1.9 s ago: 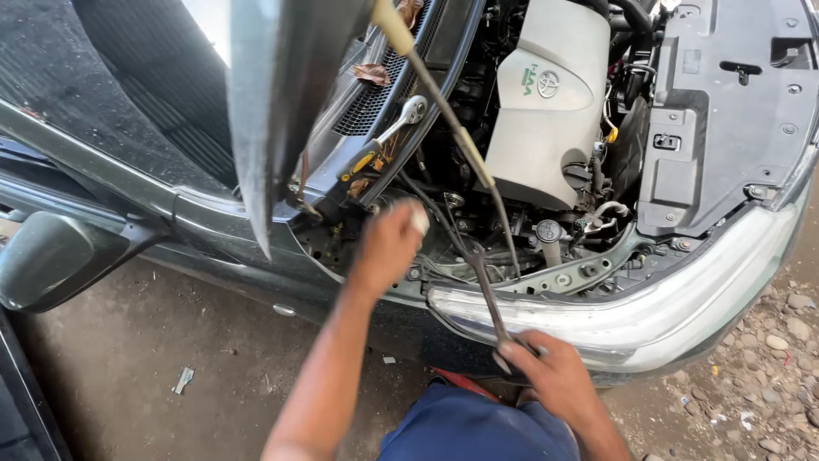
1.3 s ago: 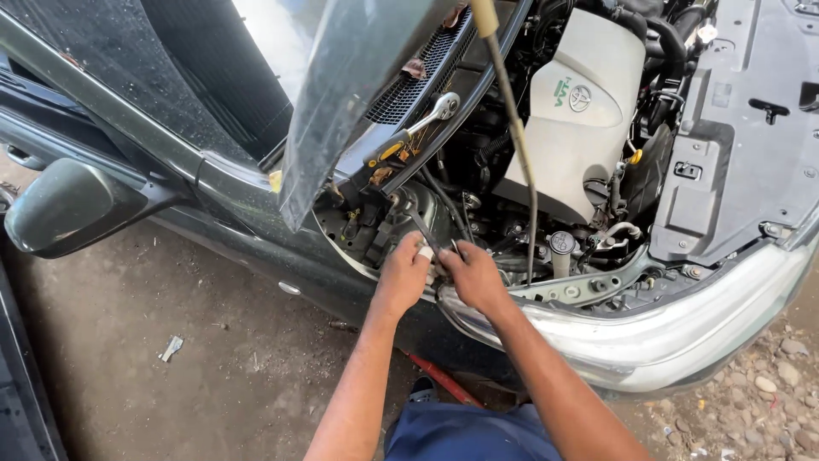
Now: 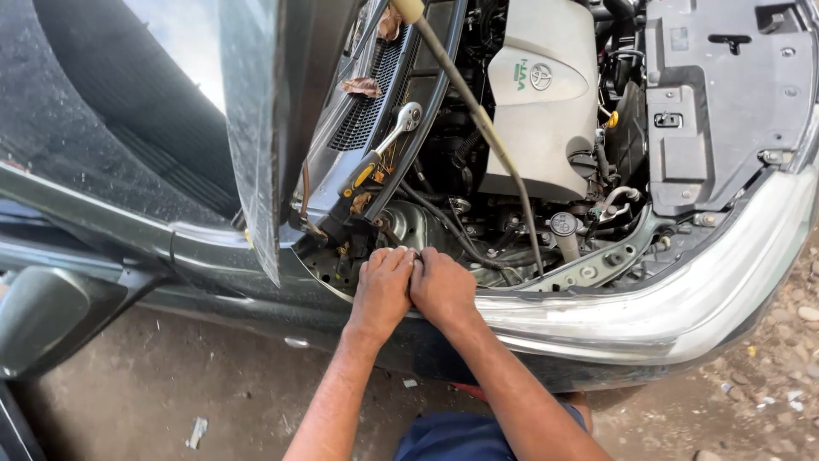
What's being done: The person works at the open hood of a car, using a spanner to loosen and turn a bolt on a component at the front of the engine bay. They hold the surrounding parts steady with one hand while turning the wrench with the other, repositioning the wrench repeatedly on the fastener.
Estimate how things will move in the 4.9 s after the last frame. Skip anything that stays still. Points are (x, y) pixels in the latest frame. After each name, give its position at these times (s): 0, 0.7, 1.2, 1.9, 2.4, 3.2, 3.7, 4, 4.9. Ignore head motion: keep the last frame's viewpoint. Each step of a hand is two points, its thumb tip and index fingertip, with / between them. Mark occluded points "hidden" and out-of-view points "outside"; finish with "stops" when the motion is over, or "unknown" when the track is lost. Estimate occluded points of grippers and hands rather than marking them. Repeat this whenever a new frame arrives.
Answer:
left hand: (408, 279)/(411, 248) (421, 289)/(411, 248) (422, 294)/(410, 251) (405, 280)/(413, 259) (401, 271)/(408, 252) (408, 244)/(418, 243) (421, 239)/(425, 239) (420, 234)/(423, 236) (452, 200)/(456, 189)
right hand: (416, 262)/(423, 260) (402, 257)/(420, 261) (402, 238)/(422, 258) (416, 242)/(427, 258) (401, 245)/(420, 254) (419, 220)/(431, 240) (416, 211)/(434, 234) (417, 203)/(436, 227) (428, 188)/(440, 186)

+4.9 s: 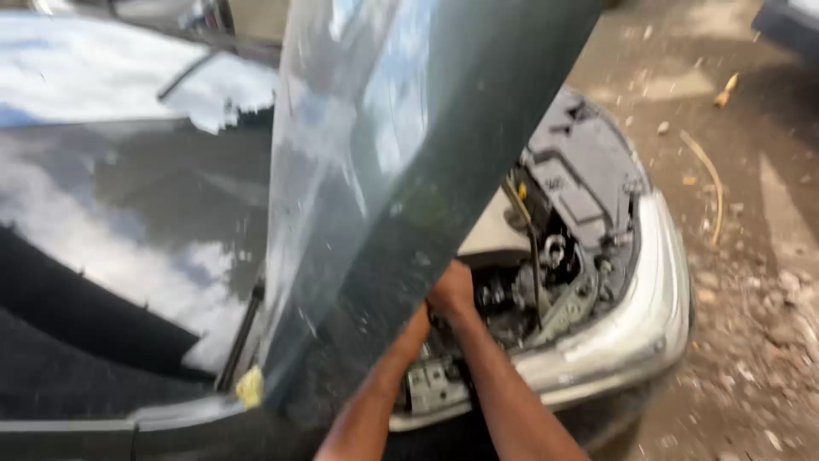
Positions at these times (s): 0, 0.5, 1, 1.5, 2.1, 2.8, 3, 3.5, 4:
long metal combination spanner: hidden (426, 256) (422, 285) (446, 275) (446, 303) (427, 326) (438, 326) (439, 367) (451, 457)
left hand: (443, 265)/(441, 256) (432, 310)/(425, 288) (404, 357)/(400, 352) (406, 348)/(403, 341) (402, 352)/(398, 348) (399, 348)/(388, 352) (420, 347)/(406, 341) (427, 359)/(392, 339) (443, 435)/(423, 401)
right hand: (419, 261)/(425, 257) (430, 229)/(439, 243) (413, 234)/(425, 253) (447, 228)/(452, 241) (444, 295)/(454, 291) (428, 322)/(434, 316) (446, 328)/(451, 329) (458, 363)/(460, 357) (381, 287)/(376, 275)

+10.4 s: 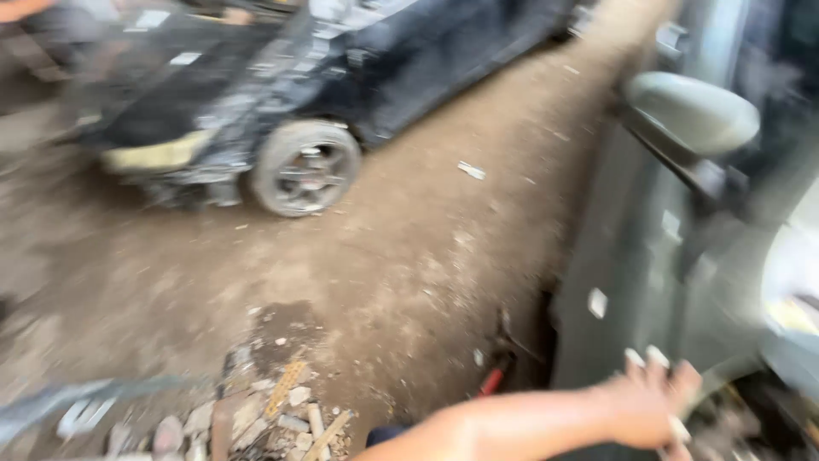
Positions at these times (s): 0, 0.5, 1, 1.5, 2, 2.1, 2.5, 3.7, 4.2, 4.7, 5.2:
long metal combination spanner: hidden outside (711, 441) (694, 403) (723, 419) (729, 422) (735, 432) (721, 434) (726, 426) (751, 446) (703, 418)
left hand: (678, 418)/(685, 356) (665, 409)/(689, 375) (672, 393)/(678, 358) (674, 400)/(669, 369) (675, 406)/(672, 375) (673, 405)/(667, 376) (666, 409)/(665, 379) stops
right hand: (664, 436)/(665, 439) outside (700, 445)/(704, 448) (681, 414)/(679, 417) (700, 438)/(701, 437) (715, 446)/(712, 446) (728, 453)/(739, 446) (709, 450)/(708, 444) (718, 448)/(717, 438) outside/(742, 457) (700, 435)/(694, 432)

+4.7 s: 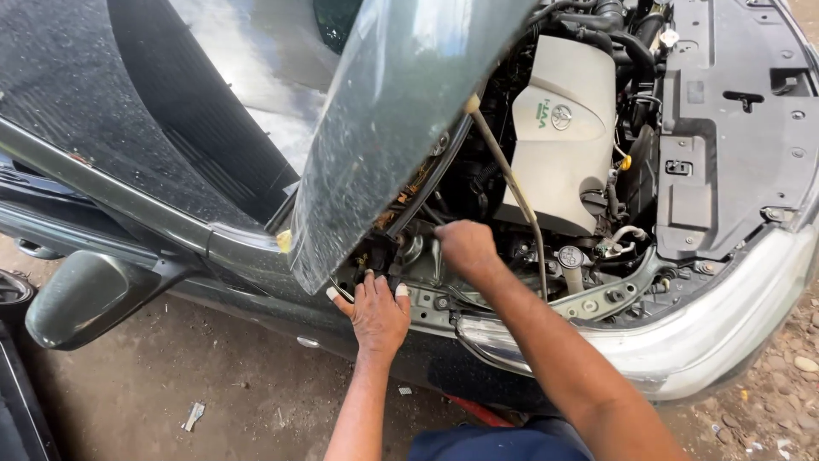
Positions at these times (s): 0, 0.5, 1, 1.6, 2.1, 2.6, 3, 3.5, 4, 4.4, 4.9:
long metal combination spanner: (433, 230) (416, 254) (434, 225) (409, 248) (418, 244) (407, 252) (408, 248) (417, 220) (418, 250) (410, 249) (419, 226)
right hand: (448, 237)/(442, 236) (428, 260)/(428, 261) (446, 234)/(442, 235) (418, 260)/(421, 261) (427, 251)/(427, 252) (414, 273)/(418, 271) (416, 265)/(421, 262) (430, 223)/(423, 222) (426, 260)/(428, 261) (419, 265)/(421, 265) (430, 228)/(425, 224)

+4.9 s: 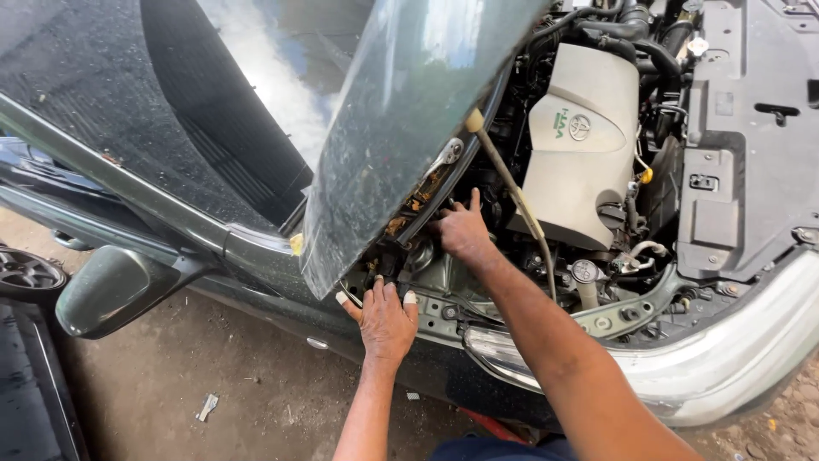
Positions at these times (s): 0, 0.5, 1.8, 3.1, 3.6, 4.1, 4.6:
long metal combination spanner: (431, 229) (432, 250) (435, 252) (449, 226) (454, 218) (466, 255) (460, 255)
left hand: (407, 293)/(387, 286) (407, 292)/(388, 283) (431, 281)/(411, 249) (431, 278)/(402, 246) (432, 278)/(403, 255) stops
right hand: (443, 232)/(438, 228) (444, 265)/(440, 261) (445, 266)/(446, 261) (469, 214)/(465, 223) (479, 199)/(473, 210) (482, 255)/(477, 250) (472, 254)/(467, 251)

